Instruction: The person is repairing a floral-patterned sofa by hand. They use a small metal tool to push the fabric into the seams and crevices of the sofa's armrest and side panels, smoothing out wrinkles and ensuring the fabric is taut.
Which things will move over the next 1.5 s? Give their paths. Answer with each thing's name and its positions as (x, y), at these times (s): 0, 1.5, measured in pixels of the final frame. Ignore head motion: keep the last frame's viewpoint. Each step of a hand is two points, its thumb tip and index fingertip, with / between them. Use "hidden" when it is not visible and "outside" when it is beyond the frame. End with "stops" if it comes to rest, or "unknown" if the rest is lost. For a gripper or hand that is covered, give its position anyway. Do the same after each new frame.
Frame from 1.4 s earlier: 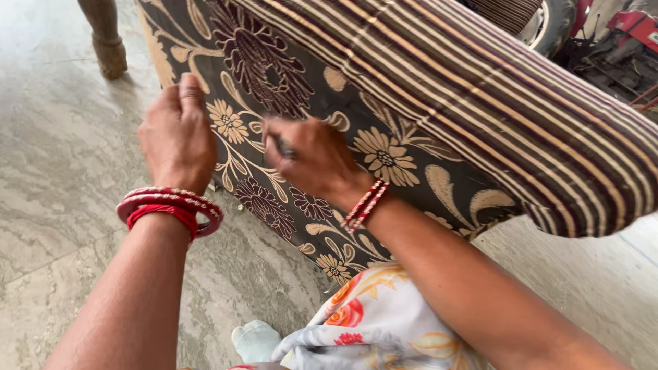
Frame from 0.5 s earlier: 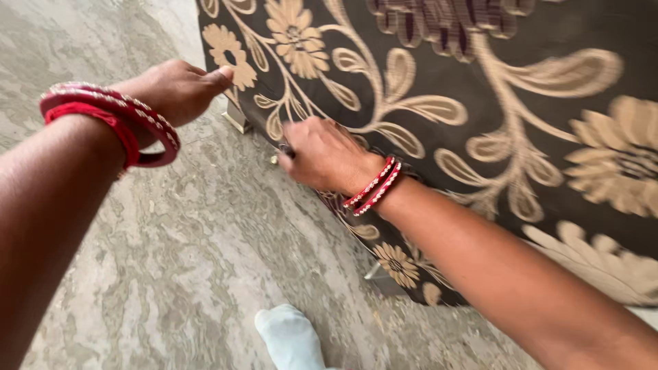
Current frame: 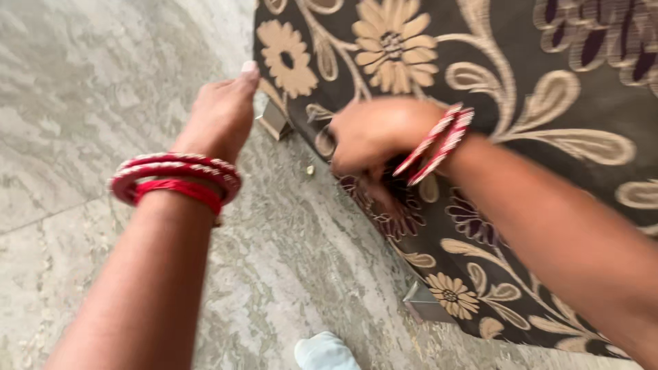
small black-handled brush: (368, 181) (325, 205)
left hand: (254, 68)/(250, 84) (338, 190)/(339, 192)
right hand: (351, 164)/(368, 159) (267, 95)/(256, 78)

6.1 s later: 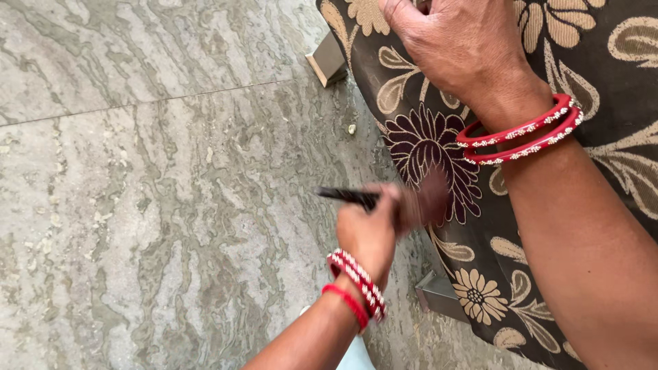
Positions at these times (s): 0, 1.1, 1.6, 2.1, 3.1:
small black-handled brush: (380, 200) (365, 144) (305, 84) (313, 91) (398, 213)
left hand: (387, 180)/(391, 186) (373, 120)/(380, 138) (328, 66)/(339, 97) (338, 79)/(355, 96) (397, 189)/(387, 199)
right hand: (394, 2)/(414, 23) (397, 2)/(408, 6) unknown

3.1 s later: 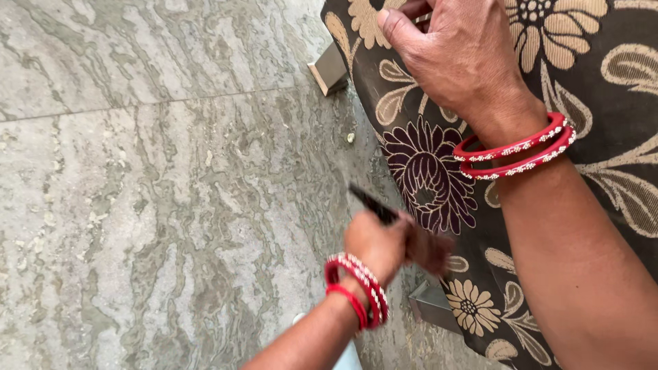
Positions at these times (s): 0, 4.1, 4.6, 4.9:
small black-handled brush: (399, 223) (386, 150) outside outside
left hand: (398, 200)/(388, 209) (396, 143)/(390, 145) outside outside
right hand: (387, 16)/(401, 18) (382, 42)/(372, 34) outside outside

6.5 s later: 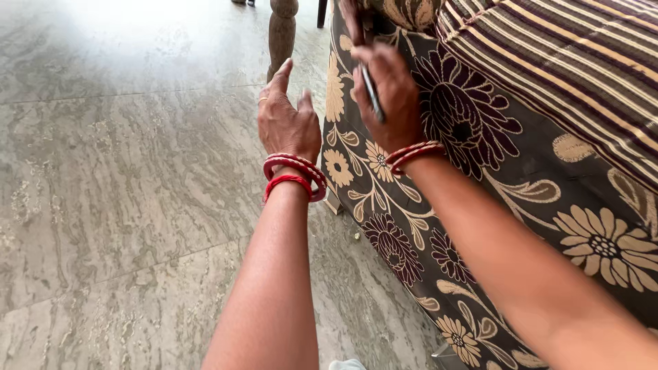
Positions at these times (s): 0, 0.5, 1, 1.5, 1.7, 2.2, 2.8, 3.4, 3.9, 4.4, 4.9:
small black-handled brush: (363, 64) (343, 64) (318, 114) (341, 181) (320, 96) (325, 186) (315, 203) (352, 222) (339, 232) (324, 217) (322, 187)
left hand: (299, 97)/(286, 64) (304, 106)/(276, 84) (302, 137)/(281, 107) (311, 132)/(265, 114) (306, 130)/(264, 122) (290, 134)/(265, 135) (288, 168)/(276, 170) (301, 176)/(298, 181) (303, 174)/(306, 179) (295, 176)/(303, 187) (286, 183)/(297, 204)
right hand: (359, 75)/(355, 68) (337, 82)/(333, 71) (312, 112)/(313, 116) (335, 171)/(334, 167) (325, 111)/(321, 102) (320, 196)/(322, 194) (321, 208)/(314, 195) (348, 220)/(347, 216) (340, 232)/(336, 229) (321, 217)/(318, 212) (322, 198)/(319, 202)

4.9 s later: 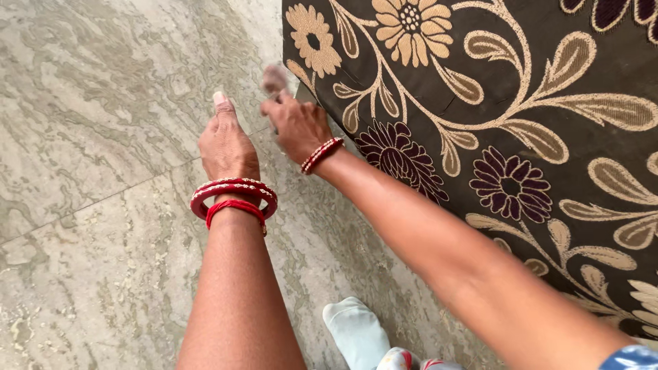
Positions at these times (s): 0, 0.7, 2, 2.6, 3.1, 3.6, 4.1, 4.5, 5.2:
small black-handled brush: (276, 98) hidden (290, 105) outside outside outside outside outside (645, 30)
left hand: (217, 95)/(242, 129) (211, 96)/(241, 130) (214, 90)/(243, 120) outside unknown
right hand: (279, 115)/(274, 120) (283, 152)/(286, 155) (276, 133)/(279, 135) outside (540, 139)/(520, 127) (618, 156)/(609, 168) (631, 139)/(588, 143) outside (564, 134)/(543, 142)

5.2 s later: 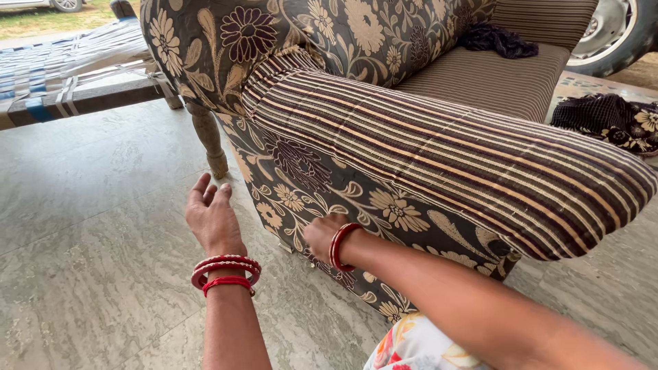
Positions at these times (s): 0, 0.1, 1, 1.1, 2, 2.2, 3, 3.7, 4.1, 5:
small black-handled brush: (295, 214) (295, 218) (312, 193) (308, 191) (238, 141) (269, 187) (188, 145) (328, 31) outside (312, 14)
left hand: (224, 186)/(205, 172) (223, 187)/(206, 174) (229, 185)/(223, 177) (228, 184)/(224, 178) (191, 137)/(184, 126) (160, 117)/(163, 111) (103, 62)/(90, 46) (171, 37)/(156, 15) (169, 11)/outside (185, 16)/(192, 13)
right hand: (310, 237)/(316, 240) (296, 228)/(297, 229) (308, 218)/(315, 221) (311, 236)/(314, 237) (237, 162)/(240, 158) (245, 218)/(251, 215) (186, 154)/(201, 155) (312, 19)/(309, 28) outside (298, 7)/(288, 15)

